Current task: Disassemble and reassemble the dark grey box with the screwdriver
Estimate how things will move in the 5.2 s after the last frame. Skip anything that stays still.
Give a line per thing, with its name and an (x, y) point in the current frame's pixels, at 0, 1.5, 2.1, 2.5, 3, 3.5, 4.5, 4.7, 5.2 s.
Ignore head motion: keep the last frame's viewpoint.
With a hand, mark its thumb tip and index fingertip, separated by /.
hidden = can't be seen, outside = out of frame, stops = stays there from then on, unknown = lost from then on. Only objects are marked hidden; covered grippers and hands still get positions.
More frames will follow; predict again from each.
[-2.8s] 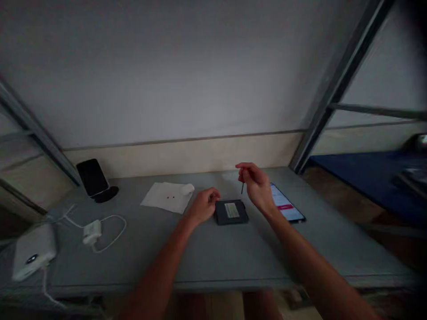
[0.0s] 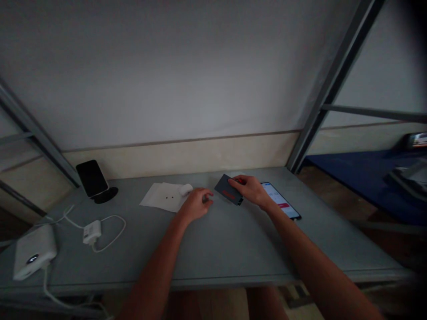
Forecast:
dark grey box casing: (229, 189) (221, 200) (225, 204) stops
left hand: (213, 201)/(215, 197) (223, 200)/(224, 189) (226, 202)/(228, 197) (226, 202)/(228, 198) (225, 202)/(227, 198) (224, 202)/(226, 198) (225, 203)/(227, 197) (225, 203)/(227, 197) (227, 202)/(230, 197)
right hand: (230, 180)/(229, 183) (236, 170)/(231, 172) (237, 172)/(234, 175) (230, 178)/(225, 173) (230, 178)/(225, 178) (230, 178)/(225, 178) (229, 179)/(226, 179) (234, 177)/(225, 177) (235, 177)/(226, 178)

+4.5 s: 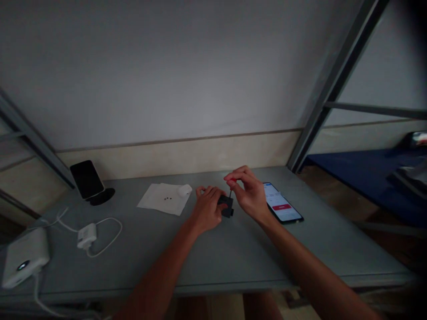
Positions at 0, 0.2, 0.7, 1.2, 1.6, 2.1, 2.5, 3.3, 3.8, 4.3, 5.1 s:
dark grey box casing: (225, 206) (226, 206) (226, 206) (226, 206) (218, 204) (218, 204) (218, 204) (217, 199) (216, 198) (219, 198) (226, 185)
left hand: (225, 205)/(227, 199) (225, 205)/(227, 199) (227, 204)/(230, 199) (232, 199)/(233, 202) (204, 187)/(205, 188) unknown
right hand: (229, 181)/(226, 181) (235, 178)/(225, 179) (236, 178)/(226, 179) (232, 179)/(226, 176) (242, 169)/(241, 163) (237, 173)/(236, 167) (237, 176)/(233, 171) (220, 191)/(216, 190) (224, 190)/(224, 188) (219, 203)/(217, 189) (235, 183)/(229, 173)

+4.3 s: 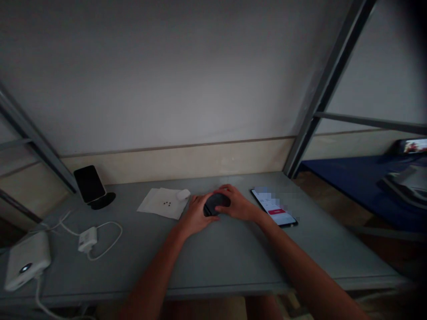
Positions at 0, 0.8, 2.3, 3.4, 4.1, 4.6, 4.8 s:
dark grey box casing: (217, 203) (224, 190) stops
dark grey base plate: hidden (214, 221) (219, 228) stops
green circuit board: hidden (215, 215) (220, 224) stops
left hand: (217, 220)/(215, 195) (203, 219)/(214, 200) (212, 217)/(216, 203) (217, 206)/(216, 204) stops
right hand: (217, 207)/(215, 194) (233, 188)/(226, 178) (215, 196)/(212, 195) (211, 201)/(206, 199) stops

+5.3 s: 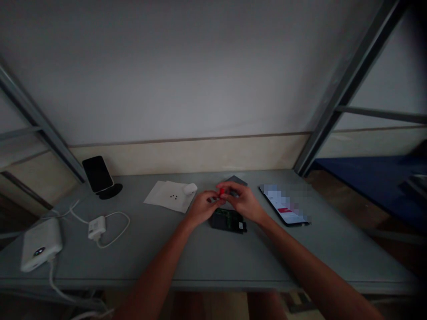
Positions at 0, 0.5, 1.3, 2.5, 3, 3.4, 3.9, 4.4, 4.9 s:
red-handled screwdriver: (222, 194) (232, 199) (232, 201) (228, 194) (225, 195) stops
dark grey base plate: (227, 224) (230, 225) (232, 225) (225, 215) (218, 217) stops
green circuit board: (229, 219) (233, 221) (235, 221) (227, 211) (221, 212) stops
left hand: (225, 201)/(224, 200) (237, 209)/(237, 209) (237, 210)/(237, 212) (228, 202)/(228, 198) (232, 199)/(230, 196) (230, 197)/(228, 196) stops
right hand: (221, 194)/(217, 188) (229, 200)/(229, 197) (230, 202)/(230, 201) (228, 191)/(223, 190) (224, 193)/(221, 193) (225, 191)/(220, 190) (225, 189)/(224, 190) (226, 190)/(221, 191) (223, 193)/(218, 193)

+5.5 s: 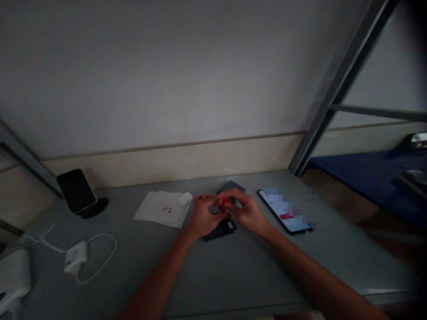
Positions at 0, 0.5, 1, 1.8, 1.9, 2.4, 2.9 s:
green circuit board: (223, 227) (223, 225) (223, 226) (215, 222) (217, 222) (217, 217) (220, 214)
left hand: (230, 211)/(225, 209) (228, 208)/(226, 209) (229, 210)/(224, 208) (210, 247)/(215, 206) (209, 243)/(215, 206) (211, 231)/(216, 204) (212, 231)/(215, 202)
right hand: (223, 203)/(217, 202) (223, 203)/(217, 203) (221, 206)/(217, 201) (224, 234)/(213, 211) (228, 243)/(211, 210) (227, 231)/(213, 202) (232, 226)/(219, 199)

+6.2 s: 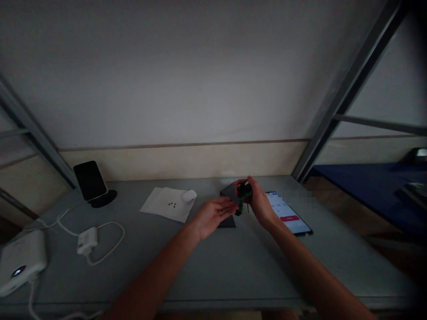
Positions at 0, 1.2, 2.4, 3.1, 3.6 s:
green circuit board: (243, 196) (242, 196) (238, 198) (240, 197) (255, 216)
left hand: (225, 208)/(230, 199) (175, 207)/(184, 206) (176, 205)/(188, 201) (175, 208)/(177, 209) (204, 201)/(205, 197)
right hand: (250, 178)/(235, 185) (248, 177)/(235, 186) (238, 184)/(235, 187) (239, 183)/(236, 185) (251, 222)/(254, 210)

